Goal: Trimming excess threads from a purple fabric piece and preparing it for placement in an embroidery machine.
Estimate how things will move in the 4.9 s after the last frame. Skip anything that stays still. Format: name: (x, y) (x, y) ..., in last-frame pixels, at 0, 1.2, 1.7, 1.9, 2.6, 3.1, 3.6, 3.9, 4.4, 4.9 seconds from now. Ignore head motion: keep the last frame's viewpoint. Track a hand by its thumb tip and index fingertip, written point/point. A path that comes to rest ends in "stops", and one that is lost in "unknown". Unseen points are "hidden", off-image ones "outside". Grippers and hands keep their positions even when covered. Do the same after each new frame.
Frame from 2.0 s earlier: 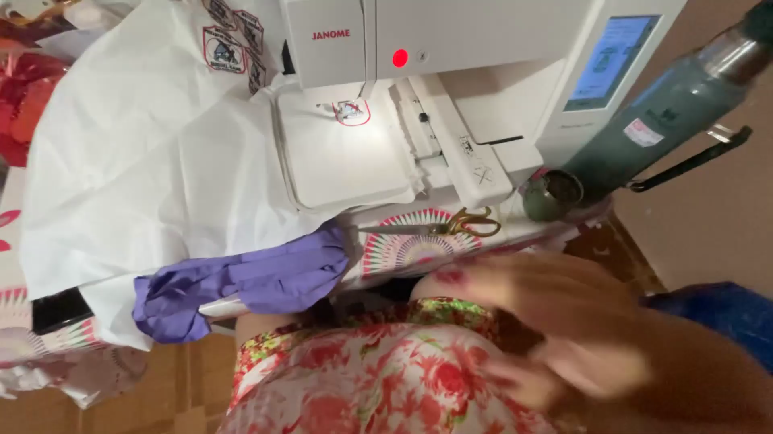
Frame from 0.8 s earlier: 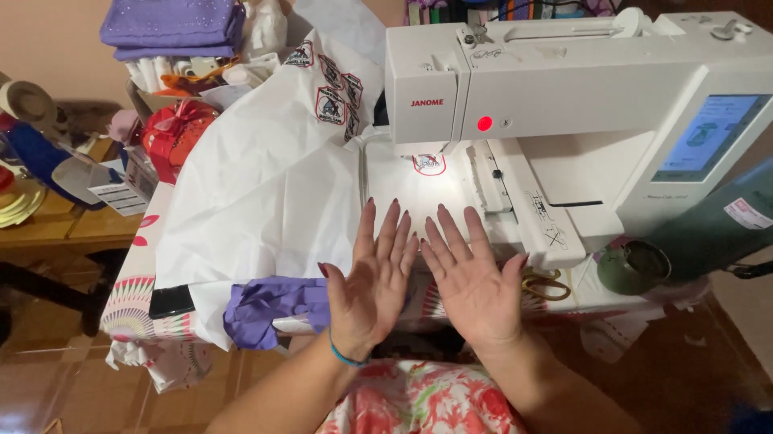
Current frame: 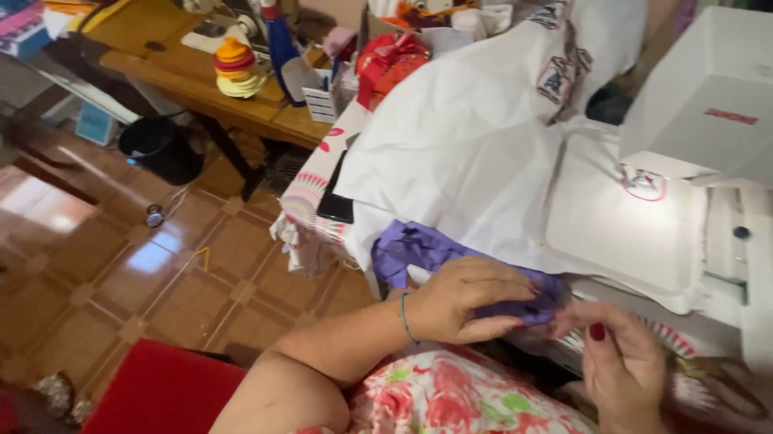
purple fabric piece: (429, 256) (429, 256) (429, 256) (429, 256) (429, 256) (454, 260) (488, 279) (481, 276) (480, 274) (473, 289)
left hand: (520, 326)/(530, 293) (330, 207)/(313, 174) (314, 160)/(310, 148) (308, 154)/(297, 146) (326, 200)/(331, 189) (491, 287)/(507, 261) (478, 280)/(470, 271) (461, 277)/(445, 271) (473, 273)/(471, 249) (456, 280)/(464, 264)
right hand: (594, 326)/(578, 308) (519, 334)/(510, 327) (588, 387)/(563, 378) (623, 385)/(565, 362) (518, 383)/(506, 358) (530, 306)/(526, 293) (538, 290)/(546, 280) (568, 284)/(566, 276) (526, 317)/(533, 300) (552, 324)/(555, 308)

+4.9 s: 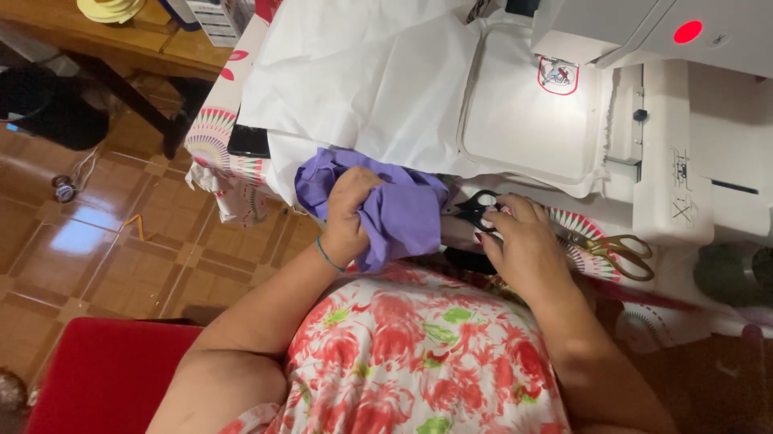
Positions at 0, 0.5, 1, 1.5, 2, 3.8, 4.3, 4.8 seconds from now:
purple fabric piece: (393, 211) (440, 237) (417, 284) (430, 251) (431, 235) (228, 268) (232, 319) (325, 287)
purple fabric piece: hidden hidden hidden hidden hidden (366, 258) (353, 234) hidden
left hand: (382, 206)/(391, 190) (423, 219)/(424, 180) (318, 287)/(351, 245) (473, 376)/(471, 319) (383, 229)/(388, 236) (92, 228)/(97, 234) (141, 348)/(143, 333) (312, 220)/(321, 195)
right hand: (483, 236)/(485, 221) (504, 199)/(499, 198) (498, 192)/(492, 190) (463, 194)/(461, 169) (482, 223)/(427, 165) (398, 263)/(391, 249) (408, 203)/(396, 193) unknown

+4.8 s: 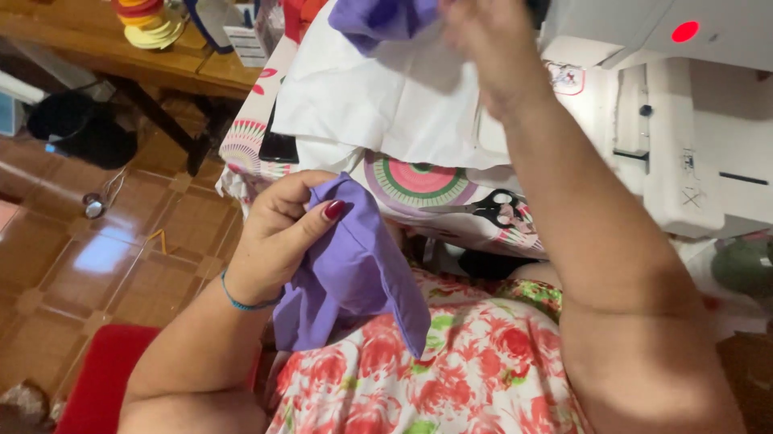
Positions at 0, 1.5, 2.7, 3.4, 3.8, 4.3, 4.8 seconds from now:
purple fabric piece: (348, 271) (449, 268) (443, 273) (431, 267) stops
black-handled scissors: (481, 209) (481, 209) (487, 216) (483, 235) (473, 279) stops
left hand: (338, 205)/(346, 184) (448, 233)/(452, 244) (450, 253)/(440, 245) (419, 237)/(414, 229) stops

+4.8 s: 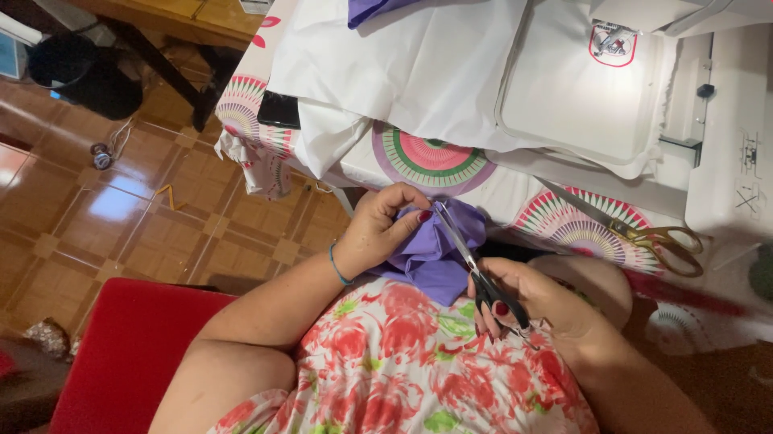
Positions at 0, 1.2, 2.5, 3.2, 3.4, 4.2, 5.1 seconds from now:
purple fabric piece: (435, 250) (439, 254) (438, 265) (435, 273) (430, 280) (435, 273) (436, 268)
black-handled scissors: (476, 272) (500, 199) (500, 184) stops
left hand: (423, 212)/(425, 205) (437, 231)/(439, 220) (436, 221)/(429, 246) (441, 235)/(426, 254) (456, 243)/(436, 265) (409, 238)/(399, 257) (437, 235)/(451, 235)
right hand: (493, 315)/(468, 295) (520, 227)/(535, 211) (472, 223)/(472, 248) (461, 227)/(470, 250) (462, 233)/(467, 259) (506, 237)/(505, 250) (491, 246)/(487, 231)

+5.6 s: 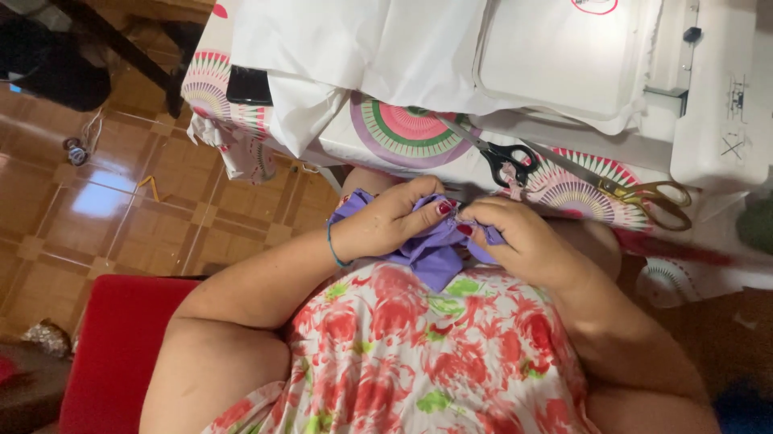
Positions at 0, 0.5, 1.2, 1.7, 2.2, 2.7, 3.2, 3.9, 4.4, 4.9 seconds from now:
purple fabric piece: (430, 247) (431, 241) (430, 250) (429, 248) (431, 258) (434, 246) (441, 236) (432, 235) (423, 234) (411, 224)
black-handled scissors: (489, 149) (489, 149) (489, 149) (489, 149) (489, 149) (489, 149) (489, 149) (498, 171) (503, 215) (465, 249)
left hand: (447, 204)/(444, 209) (431, 190)/(436, 207) (447, 214)/(447, 224) (444, 205)/(445, 219) (453, 232)/(445, 240) (436, 219)/(431, 229) (447, 236)/(443, 224) (426, 212)/(430, 200) (410, 228)/(415, 214) (408, 200)/(407, 194)
right hand: (467, 225)/(461, 223) (463, 211)/(458, 215) (441, 245)/(454, 235) (442, 236)/(452, 223) (452, 227)/(452, 232) (466, 217)/(466, 226) (477, 195)/(476, 182) (509, 206)/(517, 174) (519, 241)/(503, 210) (492, 275)/(460, 268)

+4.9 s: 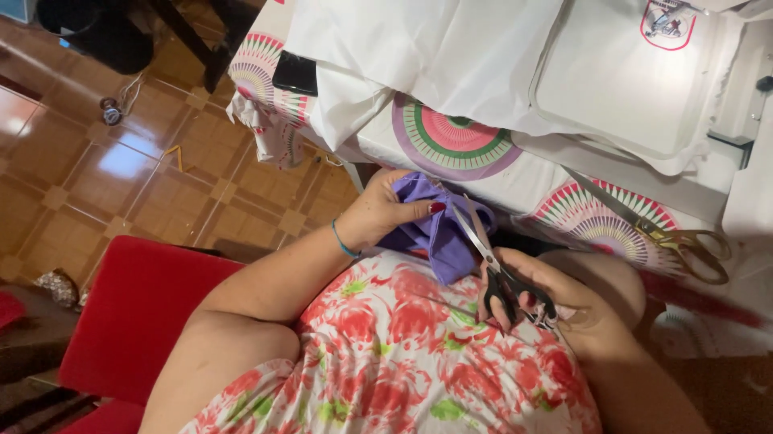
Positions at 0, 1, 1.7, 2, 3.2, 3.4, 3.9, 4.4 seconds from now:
purple fabric piece: (437, 231) (443, 233) (439, 227) (438, 229) (426, 236) (436, 242) (410, 240) (419, 237)
black-handled scissors: (493, 265) (490, 254) (535, 228) (529, 231) (524, 181) stops
left hand: (439, 208)/(438, 201) (453, 219)/(452, 207) (440, 210)/(445, 203) (433, 201)/(435, 207) (437, 218)/(428, 231) (444, 229)/(441, 236) (420, 210)/(416, 223) (434, 215)/(421, 226)
right hand: (519, 296)/(482, 284) (499, 282)/(474, 256) (521, 263)/(529, 223) (553, 272)/(554, 235) (459, 219)/(458, 225) (505, 195)/(493, 227) (585, 220)/(577, 248) (632, 288)/(652, 322)

